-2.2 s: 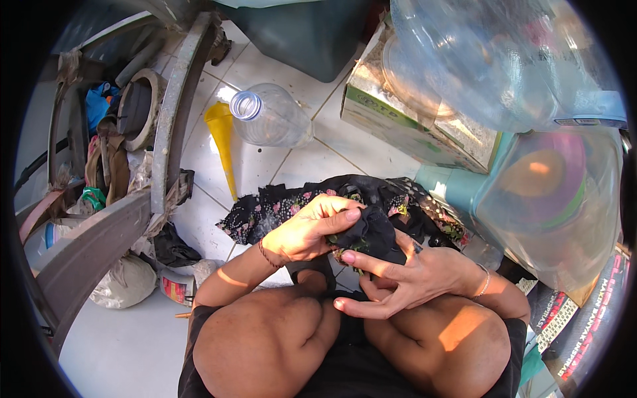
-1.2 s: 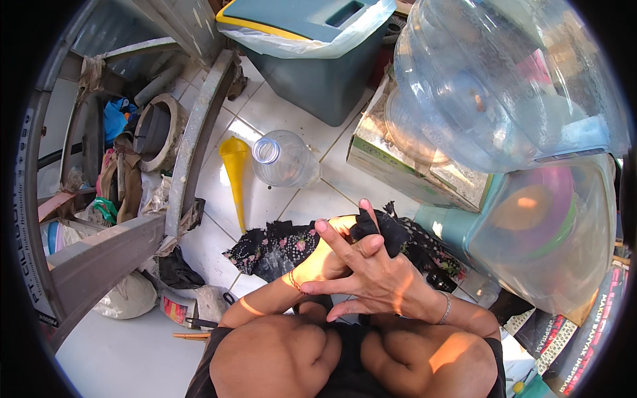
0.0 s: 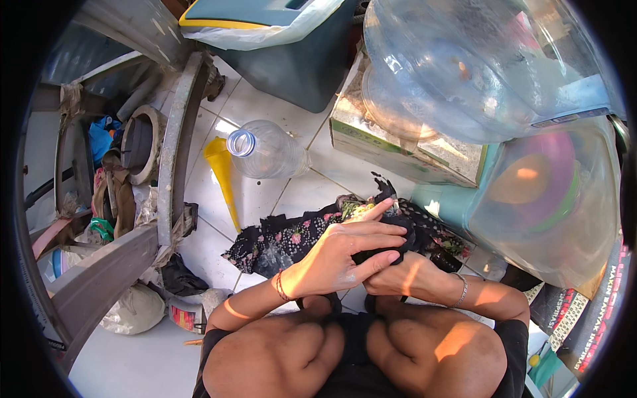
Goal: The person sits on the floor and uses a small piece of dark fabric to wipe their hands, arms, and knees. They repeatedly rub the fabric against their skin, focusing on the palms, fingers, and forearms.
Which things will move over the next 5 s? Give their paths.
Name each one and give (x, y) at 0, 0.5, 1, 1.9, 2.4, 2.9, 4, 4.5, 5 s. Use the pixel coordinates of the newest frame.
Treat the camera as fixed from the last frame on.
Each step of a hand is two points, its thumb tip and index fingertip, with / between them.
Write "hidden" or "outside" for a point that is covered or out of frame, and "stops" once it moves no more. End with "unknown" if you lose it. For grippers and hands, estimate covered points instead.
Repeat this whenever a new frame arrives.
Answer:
small black floral rag: (390, 231) (377, 267) (364, 262) (360, 257) (369, 259) (354, 283) (365, 263) (353, 264) (367, 256)
left hand: (394, 256)/(397, 239) (376, 274)/(382, 266) (378, 253)/(372, 264) (375, 249)/(359, 244) (386, 267)/(375, 255) (371, 283)/(371, 267) (374, 273)/(367, 260) (364, 267)/(355, 257) (374, 264)/(366, 251)
right hand: (376, 276)/(382, 275) (389, 287)/(388, 280) (380, 295)/(382, 284) (365, 290)/(367, 283) (373, 296)/(381, 294) (373, 299)/(373, 293) (369, 292)/(372, 283) (365, 293)/(369, 287) (370, 293)/(375, 282)

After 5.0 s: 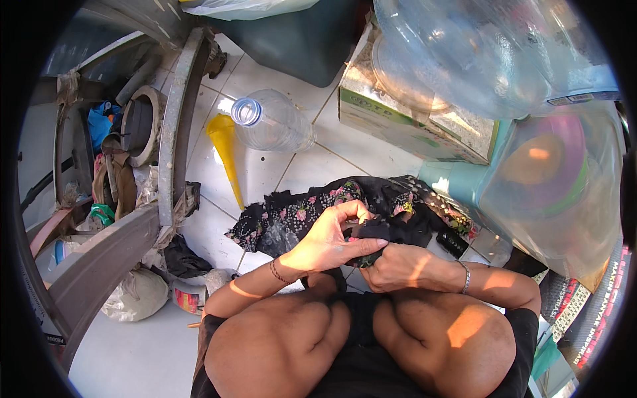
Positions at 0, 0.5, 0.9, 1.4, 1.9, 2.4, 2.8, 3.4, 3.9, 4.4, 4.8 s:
small black floral rag: (371, 236) (350, 198) hidden hidden hidden hidden (322, 226) (338, 223) (327, 218) (331, 208) (336, 195)
left hand: (379, 245)/(370, 231) (356, 210)/(352, 198) (320, 213)/(310, 202) (302, 226)/(292, 216) (300, 225)/(288, 216) (312, 221)/(297, 210) (321, 223)/(312, 208) (368, 224)/(357, 217) (305, 185)/(321, 187) (325, 170)/(336, 174) (320, 176)/(331, 169)
right hand: (373, 274)/(378, 264) (322, 241)/(321, 233) (288, 258)/(286, 250) (277, 270)/(274, 261) (275, 272)/(271, 263) (281, 272)/(278, 262) (332, 265)/(331, 250) (352, 243)/(364, 238) (367, 242)/(372, 224) (364, 233)/(352, 218) (378, 202)/(366, 168)

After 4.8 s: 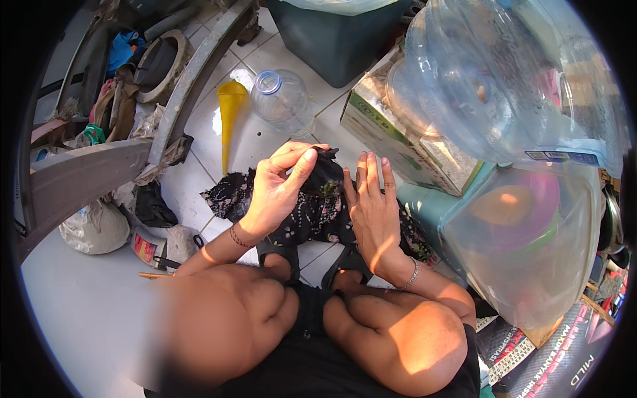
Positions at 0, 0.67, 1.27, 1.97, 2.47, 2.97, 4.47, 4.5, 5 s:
small black floral rag: (322, 179) (320, 216) (332, 207) (308, 197) (401, 30) hidden (453, 195) (452, 200) (451, 247)
left hand: (314, 157)/(325, 155) (329, 222)/(338, 214) (336, 201)/(342, 198) (283, 182)/(291, 173) (383, 15)/outside unknown
right hand: (356, 200)/(354, 167) (355, 212)/(339, 178) (329, 214)/(314, 194) (323, 240)/(320, 231) unknown

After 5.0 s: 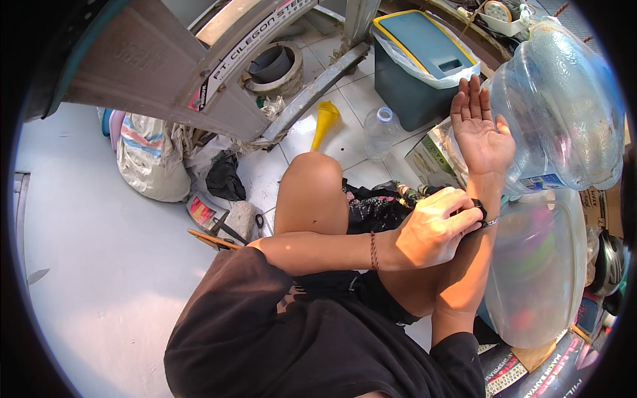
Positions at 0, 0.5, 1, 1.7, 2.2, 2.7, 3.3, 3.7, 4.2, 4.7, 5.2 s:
small black floral rag: (470, 209) (472, 214) (464, 204) (463, 219) (470, 221) (478, 201) (472, 209) (480, 183) (486, 186) (457, 129) (434, 201)
left hand: (472, 219)/(478, 213) (468, 224)/(480, 216) (455, 226)/(473, 210) (454, 235)/(470, 221) (458, 226)/(471, 213) (456, 225)/(478, 210) (454, 233)/(476, 207) (468, 200)/(483, 182) (475, 190)/(481, 180) (461, 138)/(461, 125) (443, 169)/(444, 164)
right hand: (494, 114)/(479, 90) (493, 113)/(480, 92) (488, 109)/(477, 94) (492, 111)/(484, 101) (494, 113)/(486, 107) (489, 110)/(482, 105) (507, 104)/(484, 72) (517, 105)/(482, 58) (527, 114)/(524, 67) (551, 121)/(512, 55) (475, 95)/(496, 48)

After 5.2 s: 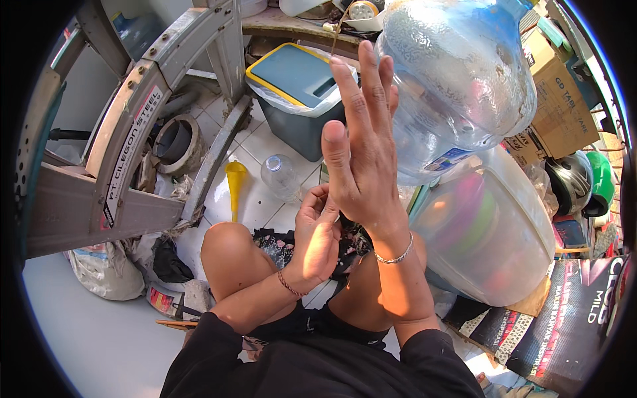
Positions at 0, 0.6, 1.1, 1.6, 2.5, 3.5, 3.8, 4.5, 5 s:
small black floral rag: (343, 229) (318, 213) (325, 193) (335, 167) (362, 204) (409, 261) (395, 232) (372, 205) (397, 239)
left hand: (339, 196)/(343, 189) (303, 210)/(298, 199) (333, 187)/(326, 177) (336, 177)/(336, 165) (361, 207)/(357, 197) (405, 258)/(407, 248) (400, 238)/(399, 230) (383, 211)/(382, 202) (405, 254)/(407, 243)
right hand: (320, 126)/(337, 62) (315, 151)/(315, 141) (312, 142)/(307, 110) (292, 170)/(291, 133) (305, 178)/(311, 176) (306, 177)/(309, 169) (305, 180)/(310, 171) (299, 178)/(301, 170) (302, 171)/(305, 163)

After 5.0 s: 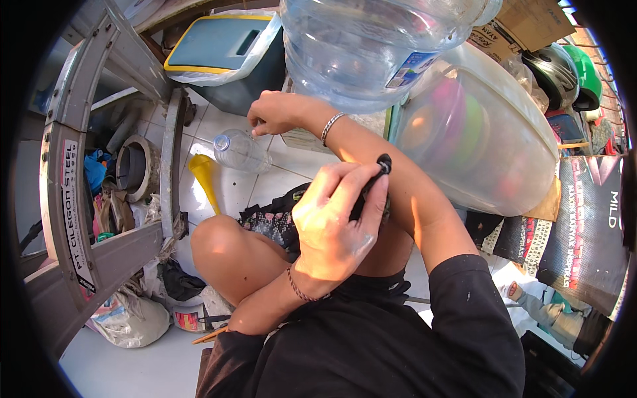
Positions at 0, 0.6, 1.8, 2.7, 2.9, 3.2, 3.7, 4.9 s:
small black floral rag: (374, 177) (333, 141) (422, 217) (396, 205) (400, 250) (356, 177) (401, 209) (359, 189)
left hand: (390, 191)/(387, 179) (348, 139)/(342, 129) (421, 220)/(422, 209) (402, 205)/(400, 195) (413, 248)/(411, 234) (365, 174)/(361, 165) (395, 201)/(394, 190) (360, 181)/(356, 170)
right hand: (253, 138)/(254, 129) (244, 87)/(242, 97) (243, 105)/(247, 108) (252, 123)/(253, 116) (250, 132)/(249, 125) (254, 120)/(254, 114) (259, 118)/(261, 110) (247, 41)/(218, 64)

